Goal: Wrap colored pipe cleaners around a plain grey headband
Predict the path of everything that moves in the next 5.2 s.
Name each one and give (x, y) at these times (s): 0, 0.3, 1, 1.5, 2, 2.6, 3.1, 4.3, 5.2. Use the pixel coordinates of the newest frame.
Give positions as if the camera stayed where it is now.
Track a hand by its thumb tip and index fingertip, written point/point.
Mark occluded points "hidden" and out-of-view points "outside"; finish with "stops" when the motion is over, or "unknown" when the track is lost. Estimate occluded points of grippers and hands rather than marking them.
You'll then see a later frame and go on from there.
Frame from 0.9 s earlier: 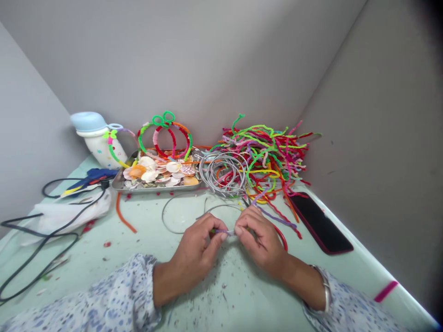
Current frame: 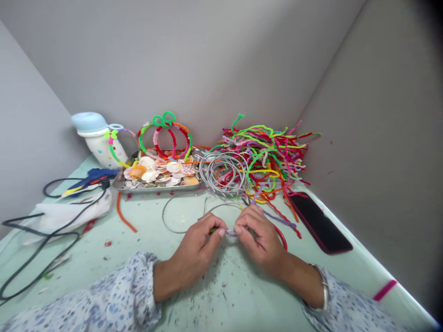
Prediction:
purple pipe cleaner: (250, 203) (251, 202) (251, 201) (240, 225) (235, 245) (235, 242) (243, 264) (260, 250) (260, 215)
partly wrapped grey headband: (230, 231) (231, 232) (230, 230) (231, 216) (228, 212) (227, 224) (228, 228) (228, 230) (229, 233)
left hand: (223, 229)/(226, 236) (224, 230)/(226, 240) (224, 229)/(227, 236) (218, 221)/(220, 228) (214, 218)/(217, 222) (221, 224)/(226, 229) (222, 228)/(226, 233) (222, 229)/(227, 234) (227, 235)/(228, 235)
right hand: (238, 226)/(239, 236) (238, 227)/(239, 238) (238, 226)/(238, 236) (245, 227)/(242, 224) (244, 244)/(231, 238) (242, 226)/(231, 225) (232, 232)/(228, 233) (234, 236)/(229, 232) (234, 230)/(233, 234)

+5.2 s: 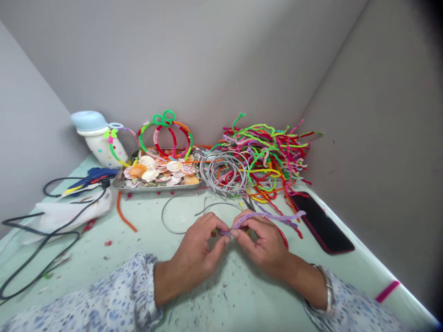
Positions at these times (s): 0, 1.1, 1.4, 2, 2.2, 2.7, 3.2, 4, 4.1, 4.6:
purple pipe cleaner: (262, 215) (267, 214) (269, 215) (268, 213) (268, 213) (260, 204) (257, 200) (254, 192) stops
partly wrapped grey headband: (230, 232) (229, 235) (229, 235) (229, 235) (229, 234) (228, 230) (228, 231) (229, 220) stops
left hand: (228, 235)/(229, 235) (224, 238)/(227, 239) (225, 239)/(227, 240) (223, 239)/(227, 240) (223, 239)/(227, 239) (222, 230)/(223, 232) (223, 229)/(223, 235) (218, 221)/(219, 221) (218, 220)/(219, 220) (220, 221)/(225, 219)
right hand: (235, 229)/(234, 234) (233, 231)/(236, 238) (232, 230)/(236, 237) (232, 230)/(235, 238) (232, 230)/(235, 238) (234, 227)/(231, 232) (234, 229)/(231, 234) (239, 220)/(235, 218) stops

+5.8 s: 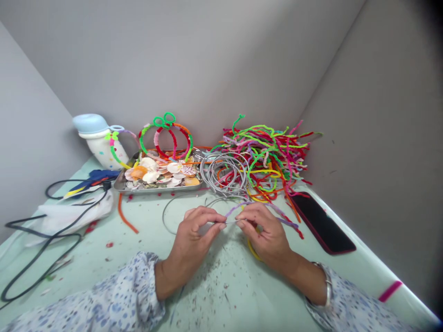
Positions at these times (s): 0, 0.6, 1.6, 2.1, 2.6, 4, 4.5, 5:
purple pipe cleaner: (253, 203) (255, 202) (252, 201) (250, 201) (238, 233) (243, 238) (246, 248) (249, 258)
left hand: (223, 225)/(226, 222) (223, 224)/(226, 224) (223, 225)/(225, 228) (224, 225)/(226, 227) (223, 224)/(226, 231) (219, 219)/(221, 227) (226, 227)/(228, 234) (226, 230)/(228, 235)
right hand: (240, 221)/(236, 221) (239, 223)/(235, 221) (238, 223)/(235, 223) (240, 222)/(236, 222) (239, 223)/(235, 221) (247, 220)/(243, 206) (240, 222)/(239, 217) (240, 221)/(239, 218)

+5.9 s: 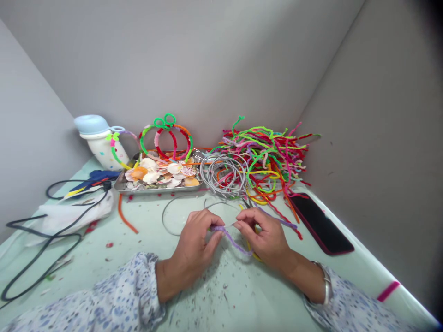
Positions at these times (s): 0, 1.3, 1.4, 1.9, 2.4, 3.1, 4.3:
purple pipe cleaner: (248, 254) (266, 240) (266, 234) (246, 203) (243, 200) (233, 197) (233, 195)

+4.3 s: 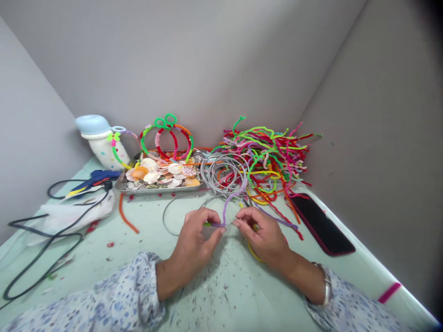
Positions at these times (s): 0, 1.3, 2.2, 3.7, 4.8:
purple pipe cleaner: (233, 196) (233, 192) (233, 195) (238, 203) (237, 245)
partly wrapped grey headband: (230, 224) (231, 220) (231, 221) (228, 226) (231, 213)
left hand: (222, 227)/(220, 225) (220, 224)/(229, 223) (223, 225)/(229, 220) (224, 225)/(226, 223) (219, 222)/(221, 226)
right hand: (236, 221)/(237, 220) (237, 220)/(238, 218) (238, 220)/(240, 218) (235, 228)/(232, 207) (244, 230)/(234, 227)

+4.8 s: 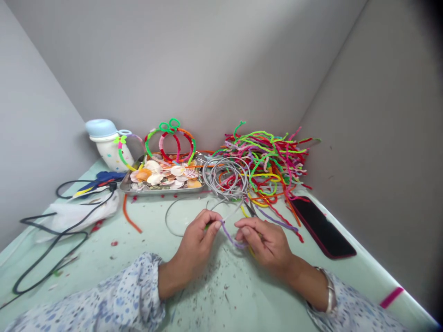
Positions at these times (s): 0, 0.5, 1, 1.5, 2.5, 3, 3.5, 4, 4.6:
purple pipe cleaner: (237, 244) (249, 246) (259, 260) (254, 258) (264, 252) (262, 241) (257, 223) (256, 215) (242, 199)
partly wrapped grey headband: (232, 214) (233, 222) (232, 226) (232, 225) (232, 225) (231, 226) (231, 228) (232, 224) (235, 229)
left hand: (220, 222)/(222, 226) (224, 227)/(227, 234) (224, 228)/(227, 237) (221, 230)/(226, 231) (224, 230)/(226, 231) (225, 230)/(226, 233) (226, 230)/(225, 235) (227, 229)/(226, 231) (229, 225)/(229, 236)
right hand: (244, 230)/(235, 227) (241, 221)/(235, 217) (238, 223)/(235, 224) (238, 223)/(236, 224) (239, 223)/(235, 226) (237, 225)/(235, 228) (239, 225)/(234, 229) (238, 224)/(235, 224) (241, 224)/(238, 220)

